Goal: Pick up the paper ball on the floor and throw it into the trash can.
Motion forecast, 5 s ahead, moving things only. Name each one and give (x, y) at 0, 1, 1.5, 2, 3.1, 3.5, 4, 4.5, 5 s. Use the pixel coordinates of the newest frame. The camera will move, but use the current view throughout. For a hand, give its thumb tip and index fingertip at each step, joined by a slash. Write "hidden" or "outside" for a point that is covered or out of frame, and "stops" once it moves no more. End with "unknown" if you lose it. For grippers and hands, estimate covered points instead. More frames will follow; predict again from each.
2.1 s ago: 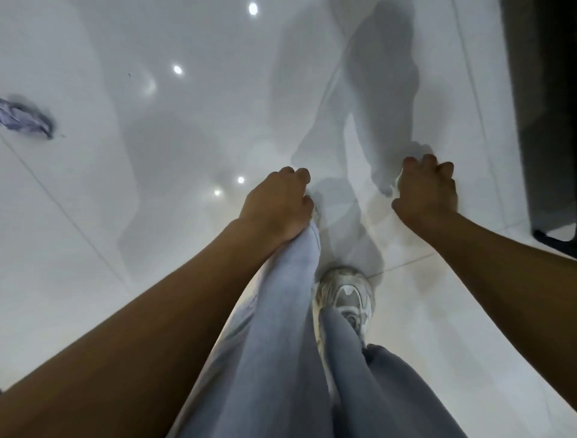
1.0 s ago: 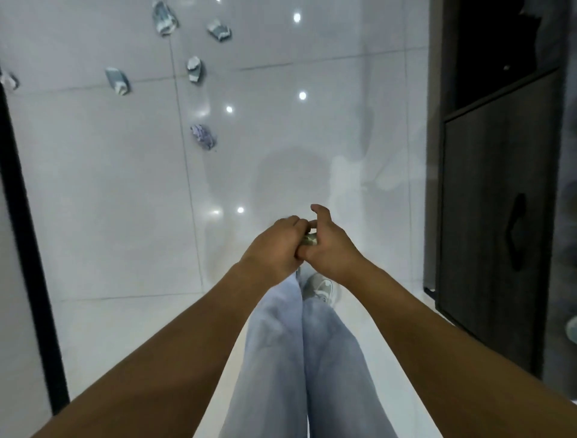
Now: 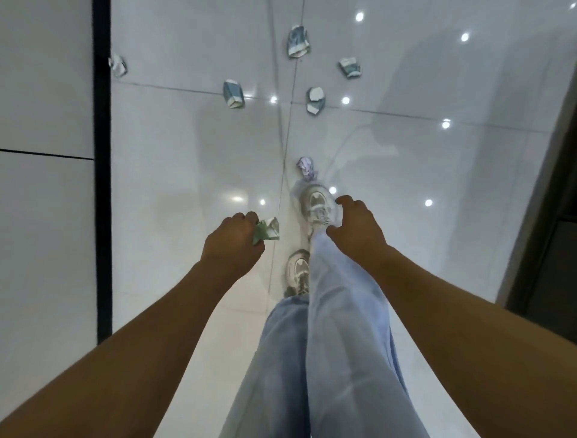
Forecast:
crumpled green and white paper cup: (265, 230) (258, 149) (230, 136) (92, 151) outside outside outside outside outside
purple paper ball: (307, 168) (306, 169) (292, 146) (191, 127) outside outside outside outside outside
left hand: (257, 234)/(253, 225) (254, 153)/(251, 149) (225, 142)/(220, 139) (80, 168)/(71, 157) outside outside outside outside outside
right hand: (331, 225)/(337, 199) (299, 174)/(299, 154) (284, 140)/(274, 124) (137, 107)/(89, 92) outside outside outside outside outside

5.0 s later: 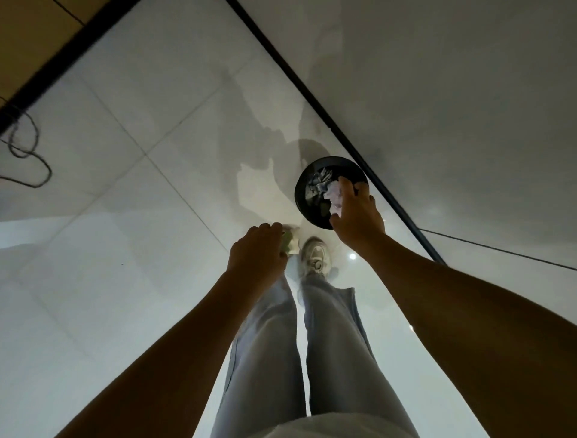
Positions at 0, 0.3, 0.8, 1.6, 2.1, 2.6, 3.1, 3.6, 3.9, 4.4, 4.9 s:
crumpled green and white paper cup: (289, 241) (304, 218) (343, 182) hidden hidden hidden hidden hidden hidden hidden hidden
purple paper ball: (334, 196) (320, 181) (320, 181) (320, 181) (320, 181) hidden hidden hidden hidden hidden hidden
left hand: (285, 243)/(278, 230) (300, 219)/(296, 203) (342, 206)/(339, 183) (413, 343)/(412, 316) outside outside outside outside outside outside outside
right hand: (334, 212)/(343, 178) (339, 228)/(353, 201) (347, 236)/(364, 215) (422, 394)/(445, 374) outside outside outside outside outside outside outside

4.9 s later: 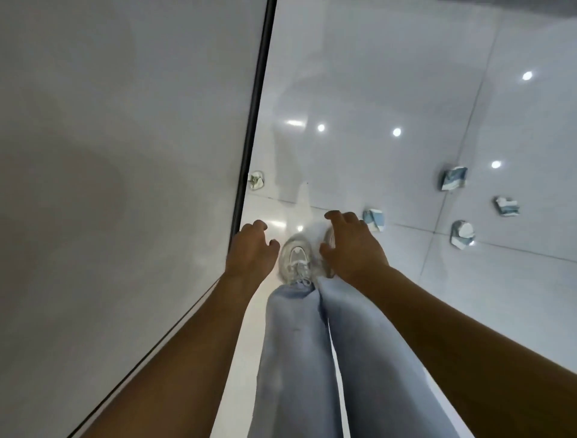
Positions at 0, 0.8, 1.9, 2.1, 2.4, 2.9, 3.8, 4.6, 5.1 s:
small crumpled white paper cup: (256, 180) (253, 174) (333, 202) (332, 202) (331, 203) (357, 244) outside outside outside
flattened blue and white paper cup: (374, 219) (374, 219) (374, 219) (373, 213) (368, 213) (412, 208) outside outside outside
left hand: (272, 238)/(263, 224) (263, 188)/(263, 171) (329, 221)/(339, 206) (327, 226)/(335, 212) (324, 220)/(335, 208) (360, 206)/(382, 187) outside outside outside
right hand: (321, 240)/(325, 213) (319, 193)/(318, 176) (366, 230)/(371, 212) (363, 230)/(368, 212) (373, 221)/(370, 209) (427, 222)/(419, 202) outside outside outside

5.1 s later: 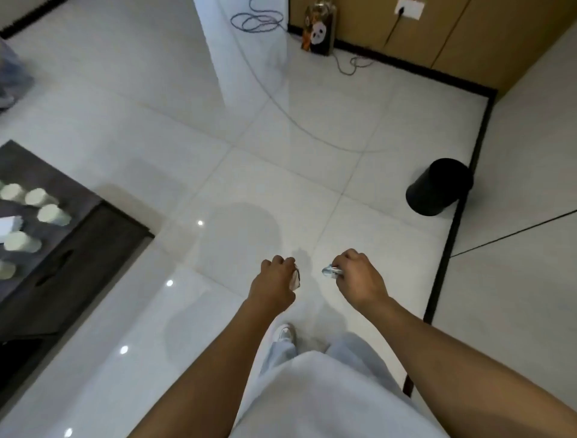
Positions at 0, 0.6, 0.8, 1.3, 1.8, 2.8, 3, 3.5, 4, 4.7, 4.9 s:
small crumpled white paper cup: (295, 279) (408, 193) (445, 170) (484, 131) (489, 120) hidden hidden hidden hidden hidden hidden
flattened blue and white paper cup: (332, 272) (432, 202) (471, 178) (505, 141) (506, 129) hidden hidden hidden hidden hidden hidden
left hand: (287, 288)/(291, 261) (401, 195)/(408, 183) (440, 173)/(447, 158) (479, 132)/(485, 122) (484, 118)/(489, 114) (492, 137)/(485, 134) (491, 125)/(482, 121) (444, 117)/(430, 119) (379, 214)/(363, 220) (269, 296)/(262, 309) (251, 340)/(245, 353)
right hand: (344, 271)/(334, 264) (446, 203)/(434, 196) (485, 180)/(474, 175) (515, 140)/(508, 139) (513, 127)/(509, 126) (508, 144)/(506, 140) (506, 128)/(501, 122) (456, 117)/(444, 112) (383, 195)/(364, 193) (262, 261)/(245, 271) (241, 305)/(225, 319)

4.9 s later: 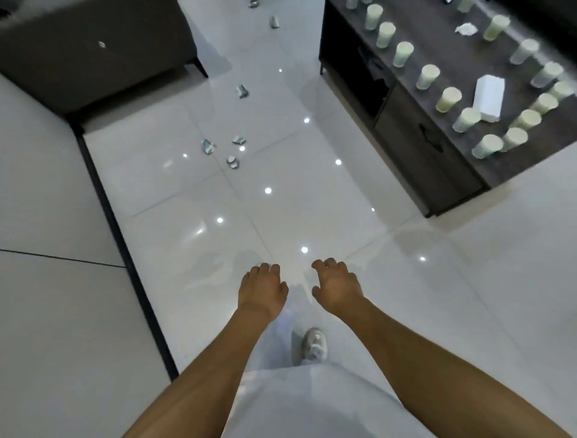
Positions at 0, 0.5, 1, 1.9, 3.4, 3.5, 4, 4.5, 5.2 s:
crushed blue paper cup with round white base: (233, 163) (233, 163) (233, 163) (233, 163) (220, 155) (214, 150) (190, 128) (178, 133) (193, 156)
left hand: (283, 277)/(277, 265) (206, 168)/(202, 166) (169, 94)/(166, 96) (145, 65)/(147, 69) (204, 146)/(206, 147) (203, 141)/(204, 142) (189, 116)/(193, 123) (182, 127)/(182, 131) (194, 152)/(191, 150)
right hand: (317, 283)/(314, 261) (239, 171)/(239, 159) (205, 91)/(204, 87) (186, 72)/(194, 69) (218, 154)/(218, 148) (212, 150)/(212, 143) (186, 128)/(190, 119) (180, 128)/(187, 122) (208, 153)/(205, 146)

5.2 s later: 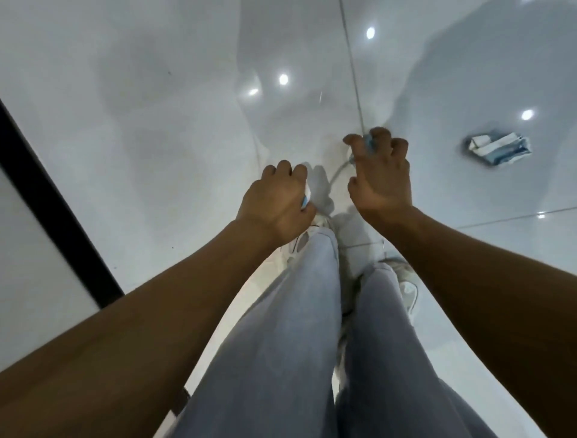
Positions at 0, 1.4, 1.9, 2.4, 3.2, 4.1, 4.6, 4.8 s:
crushed blue paper cup with round white base: (305, 199) hidden hidden hidden outside hidden hidden hidden
large crumpled blue and white paper cup: (368, 144) hidden hidden outside outside outside outside outside

